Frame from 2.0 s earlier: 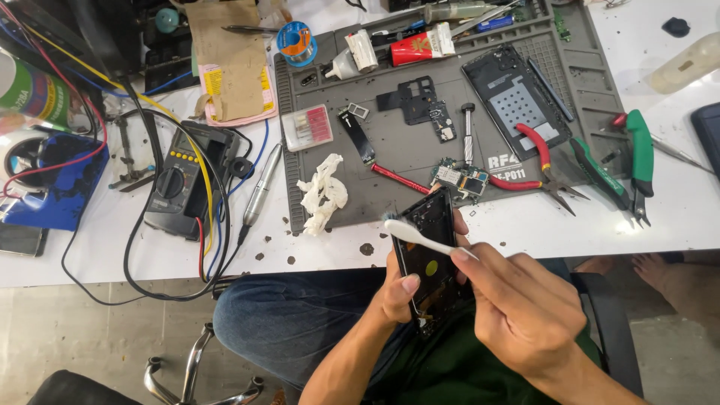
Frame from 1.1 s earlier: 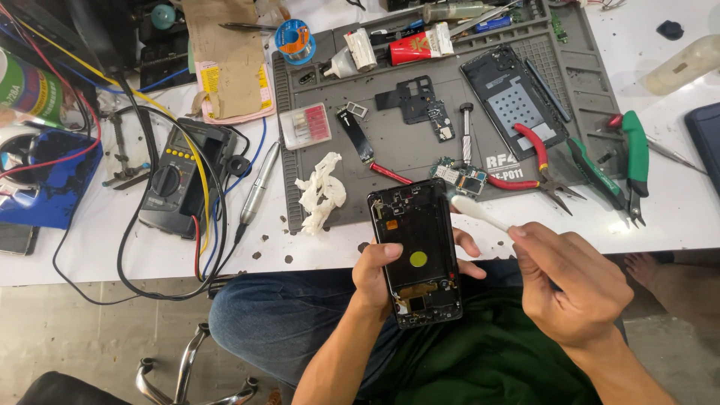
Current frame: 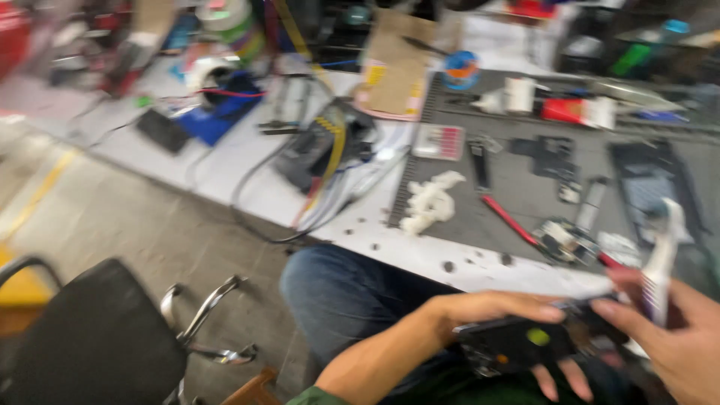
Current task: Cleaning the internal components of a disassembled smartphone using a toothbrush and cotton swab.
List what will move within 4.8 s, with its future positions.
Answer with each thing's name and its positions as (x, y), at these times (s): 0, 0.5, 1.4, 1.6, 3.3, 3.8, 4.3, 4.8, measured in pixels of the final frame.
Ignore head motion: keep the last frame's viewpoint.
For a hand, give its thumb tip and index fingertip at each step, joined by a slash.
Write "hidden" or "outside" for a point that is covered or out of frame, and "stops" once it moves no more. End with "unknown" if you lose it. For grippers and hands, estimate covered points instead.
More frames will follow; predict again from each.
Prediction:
black opened smartphone chassis: (542, 334) (507, 253) (499, 243) (500, 245) (495, 237) (503, 247) (486, 238) (476, 231)
white and purple toothbrush: (657, 279) outside outside outside hidden (528, 316) (508, 316) (528, 324)
left hand: (559, 307)/(605, 315) (490, 210)/(546, 209) (483, 204)/(535, 202) (484, 205)/(536, 204) (483, 208)/(534, 210) (505, 219)/(529, 225) (492, 215)/(516, 202) (477, 214)/(498, 206)
right hand: (608, 304)/(622, 278) outside outside outside outside (532, 316)/(528, 305) (511, 319)/(507, 310) (531, 328)/(530, 320)

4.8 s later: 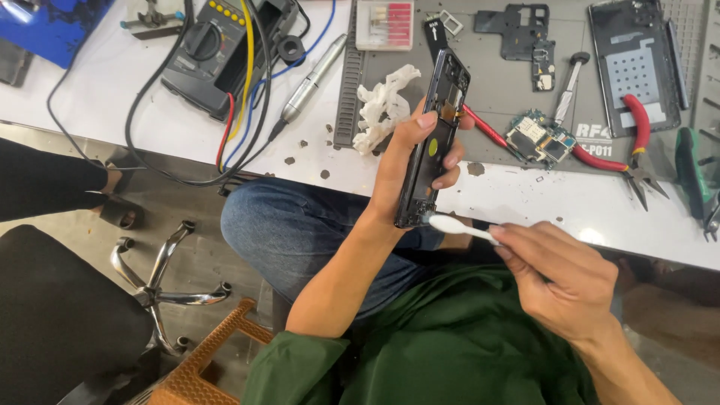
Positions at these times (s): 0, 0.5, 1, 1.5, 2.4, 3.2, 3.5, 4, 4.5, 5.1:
black opened smartphone chassis: (433, 142) (430, 143) (401, 142) (377, 145) (375, 145) (373, 150) (377, 151) (378, 154) (379, 151) (400, 154)
white and purple toothbrush: (495, 239) (469, 248) (472, 255) (487, 246) (488, 250) (484, 252) (478, 259) (467, 261) (465, 266) (493, 249)
left hand: (434, 119)/(458, 105) (428, 125)/(454, 104) (394, 146)/(410, 94) (359, 152)/(383, 96) (365, 159)/(381, 92) (369, 171)/(369, 94) (373, 171)/(376, 99) (371, 176)/(373, 94) (369, 171)/(376, 97) (389, 164)/(418, 109)
right hand: (498, 242)/(497, 234) (476, 248)/(472, 244) (471, 257)/(474, 252) (493, 249)/(491, 243) (494, 255)/(494, 246) (493, 257)/(490, 249) (484, 263)/(484, 253) (473, 263)/(475, 256) (478, 263)/(475, 261) (498, 252)/(499, 242)

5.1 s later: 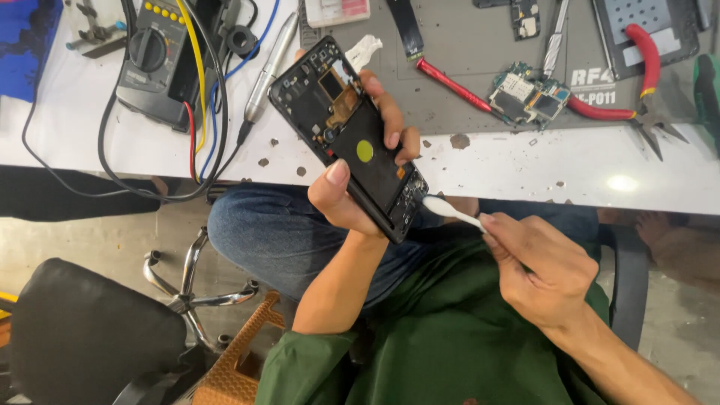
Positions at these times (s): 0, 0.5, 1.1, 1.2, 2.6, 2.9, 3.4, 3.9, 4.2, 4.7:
black opened smartphone chassis: (356, 144) (354, 142) (358, 140) (360, 140) (368, 135) (368, 136) (378, 130) (387, 134) stops
white and purple toothbrush: (484, 226) (458, 247) (457, 242) (489, 223) (486, 241) (504, 235) (526, 222) (532, 227) (489, 263) (509, 251)
left hand: (342, 158)/(369, 89) (342, 158)/(366, 85) (324, 151)/(372, 83) (326, 148)/(371, 84) (327, 126)/(383, 79) (327, 137)/(384, 76) (337, 127)/(406, 51) (352, 132)/(420, 59) (354, 131)/(413, 58) (358, 131)/(423, 61)
right hand: (490, 228)/(488, 218) (470, 241)/(465, 242) (466, 241)/(462, 238) (497, 222)/(492, 218) (492, 244)/(487, 236) (513, 237)/(508, 231) (531, 224)/(535, 216) (541, 224)/(538, 219) (508, 263)/(493, 255) (535, 251)/(518, 245)

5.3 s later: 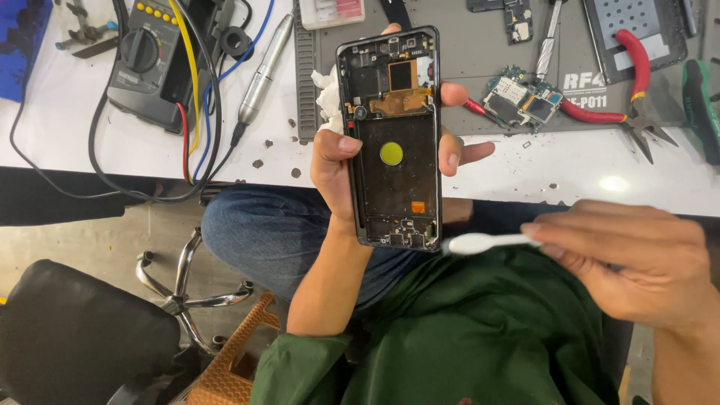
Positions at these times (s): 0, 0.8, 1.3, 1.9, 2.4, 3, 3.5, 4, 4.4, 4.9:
black opened smartphone chassis: (390, 144) (390, 136) (391, 137) (386, 130) (382, 132) (384, 135) (392, 142) (385, 140) (378, 146) (392, 151)
white and purple toothbrush: (526, 239) (471, 279) (495, 259) (522, 229) (471, 240) (468, 239) (498, 222) (479, 233) (468, 232) (481, 234)
left hand: (360, 140)/(399, 38) (360, 135)/(383, 29) (366, 143)/(367, 35) (375, 148)/(348, 36) (366, 144)/(337, 47) (370, 149)/(337, 48) (379, 155)/(354, 55) (373, 162)/(344, 63) (368, 174)/(343, 70) (387, 177)/(364, 80)
right hand: (544, 242)/(532, 229) (493, 280)/(476, 271) (505, 253)/(502, 253) (528, 227)/(522, 226) (481, 248)/(475, 237) (478, 248)/(471, 235) (538, 239)/(503, 228) (534, 245)/(482, 233) (496, 239)/(473, 229) (511, 238)/(485, 234)

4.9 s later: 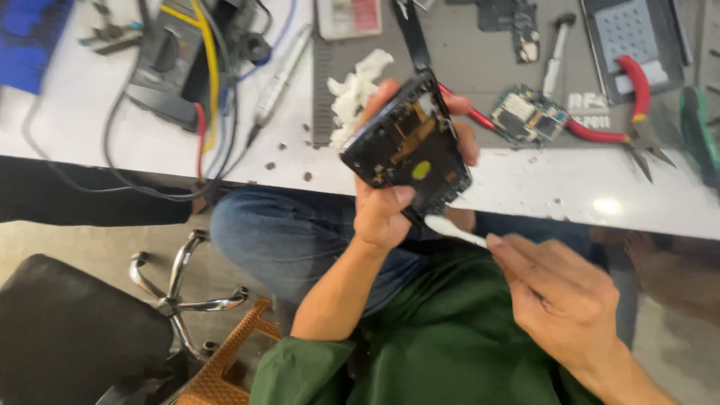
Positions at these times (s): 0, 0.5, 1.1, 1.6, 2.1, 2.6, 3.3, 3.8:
black opened smartphone chassis: (413, 158) (411, 139) (414, 141) (397, 138) (394, 137) (401, 138) (419, 142) (422, 143)
white and purple toothbrush: (488, 244) (503, 216) (484, 235) (512, 214) (471, 230) (505, 228) (508, 195) (495, 242)
left hand: (406, 183)/(391, 90) (405, 150)/(394, 49) (405, 152)/(400, 47) (382, 145)/(378, 43) (381, 146)/(369, 46) (391, 145)/(376, 44) (367, 117)/(415, 45) (367, 124)/(424, 49)
right hand: (517, 249)/(492, 244) (515, 231)/(510, 210) (493, 241)/(483, 232) (517, 215)/(518, 214) (479, 239)/(475, 228) (520, 235)/(514, 222) (527, 207)/(512, 192) (525, 267)/(492, 235)

